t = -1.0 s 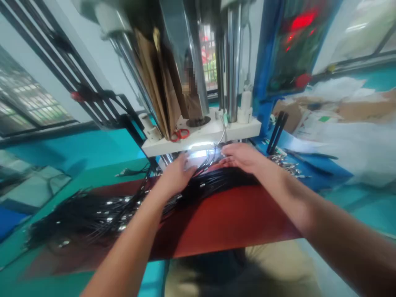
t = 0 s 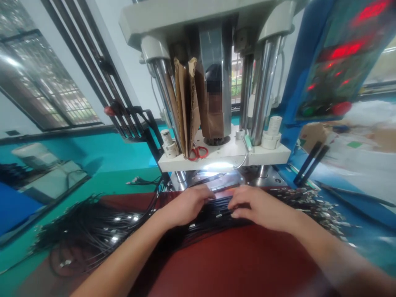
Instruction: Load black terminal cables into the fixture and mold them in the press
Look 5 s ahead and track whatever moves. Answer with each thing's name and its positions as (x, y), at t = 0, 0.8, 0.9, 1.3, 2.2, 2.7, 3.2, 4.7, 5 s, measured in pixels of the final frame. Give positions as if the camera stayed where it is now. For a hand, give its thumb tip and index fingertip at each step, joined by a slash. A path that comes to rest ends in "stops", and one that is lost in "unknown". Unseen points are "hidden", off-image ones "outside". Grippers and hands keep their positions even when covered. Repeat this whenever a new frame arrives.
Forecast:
bunch of black terminal cables: hidden (224, 203) (225, 201) (225, 203) (223, 201) (224, 202) (223, 201) (240, 198) (264, 242)
left hand: (209, 200)/(219, 202) (216, 214)/(218, 211) (216, 212)/(218, 210) (215, 209)/(217, 209) (213, 208)/(215, 207) (213, 208)/(214, 209) (213, 204)/(216, 202) (217, 237)/(215, 227) (265, 281)/(290, 293)
right hand: (235, 213)/(230, 211) (237, 205)/(232, 204) (239, 205)/(234, 203) (236, 206)/(232, 204) (235, 201)/(230, 199) (234, 207)/(233, 207) (237, 202)/(227, 196) (287, 182)/(274, 179) (264, 198)/(246, 193)

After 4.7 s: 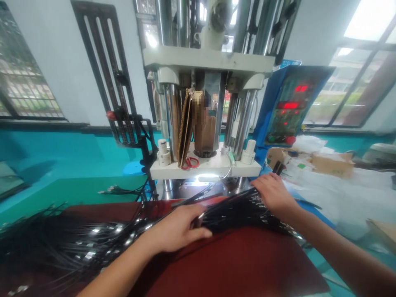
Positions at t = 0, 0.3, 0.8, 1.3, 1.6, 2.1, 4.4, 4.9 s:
bunch of black terminal cables: (226, 203) (246, 232) (240, 220) (228, 204) (229, 202) (230, 204) (239, 210) (238, 220)
left hand: (210, 234)/(206, 228) (249, 253)/(263, 266) (251, 238)/(251, 229) (239, 218)/(239, 214) (238, 218)/(237, 211) (240, 220)/(239, 210) (243, 272)/(240, 267) (250, 229)/(258, 235)
right hand: (259, 190)/(250, 188) (245, 201)/(231, 197) (262, 178)/(251, 179) (249, 167)/(243, 168) (241, 177)/(234, 175) (235, 176)/(230, 172) (228, 178)/(230, 181) (235, 181)/(230, 182)

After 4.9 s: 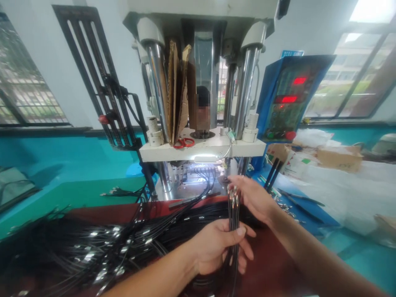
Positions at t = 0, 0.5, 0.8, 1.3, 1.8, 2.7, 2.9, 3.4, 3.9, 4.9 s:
bunch of black terminal cables: (234, 221) (237, 223) (236, 241) (234, 241) (237, 240) (243, 241) (242, 242) (243, 243) stops
slotted metal fixture bar: (185, 205) (185, 205) (185, 205) (194, 198) (247, 195) (258, 208) (256, 207) (252, 207) (249, 206) (261, 217)
left hand: (246, 230)/(255, 236) (247, 231)/(252, 231) (241, 227)/(245, 229) (240, 235)/(241, 230) (245, 237)/(245, 230) (263, 238)/(255, 237) (263, 237)/(257, 241) (261, 238)/(261, 245) (260, 241)/(260, 246) (261, 238)/(255, 235)
right hand: (231, 180)/(227, 181) (231, 191)/(224, 190) (222, 199)/(220, 208) (216, 197)/(214, 196) (259, 211)/(252, 205) (270, 217)/(259, 209) (268, 218)/(258, 209) (264, 219)/(255, 211) (262, 223)/(254, 213) (273, 227)/(262, 217)

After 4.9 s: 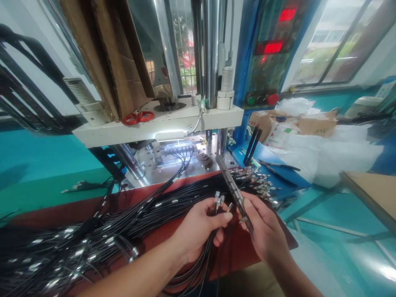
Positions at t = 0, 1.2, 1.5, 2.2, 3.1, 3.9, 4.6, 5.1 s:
slotted metal fixture bar: (235, 192) (231, 196) (237, 198) (233, 199) (239, 200) (233, 201) (240, 198) (235, 203)
left hand: (232, 214)/(228, 212) (238, 214)/(233, 219) (233, 210)/(231, 210) (237, 213)/(232, 220) (228, 207)/(227, 209) (233, 209)/(229, 219) (230, 213)/(229, 207) (227, 204)/(222, 209)
right hand: (245, 200)/(237, 191) (242, 201)/(235, 193) (248, 204)/(241, 196) (244, 205)/(236, 196) (250, 206)/(242, 196) (246, 210)/(238, 199) (252, 209)/(242, 198) (248, 210)/(238, 199)

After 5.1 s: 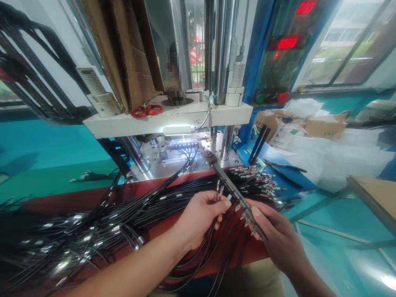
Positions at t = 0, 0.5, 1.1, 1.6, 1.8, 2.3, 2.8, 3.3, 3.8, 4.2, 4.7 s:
left hand: (232, 201)/(227, 205) (233, 205)/(227, 207) (232, 204)/(225, 207) (231, 204)/(225, 205) (227, 199)/(222, 201) (221, 192)/(215, 199) (225, 201)/(221, 206) (229, 196)/(224, 204) (229, 194)/(224, 203) (214, 190)/(209, 195) (222, 197)/(220, 202)
right hand: (252, 208)/(242, 197) (249, 211)/(239, 199) (249, 211)/(238, 198) (251, 211)/(239, 199) (257, 212)/(245, 201) (256, 212)/(244, 203) stops

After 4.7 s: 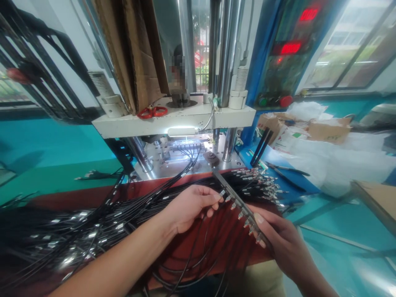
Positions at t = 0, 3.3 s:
bunch of black terminal cables: (217, 224) (185, 175)
left hand: (225, 198)/(222, 203) (194, 164)/(196, 166)

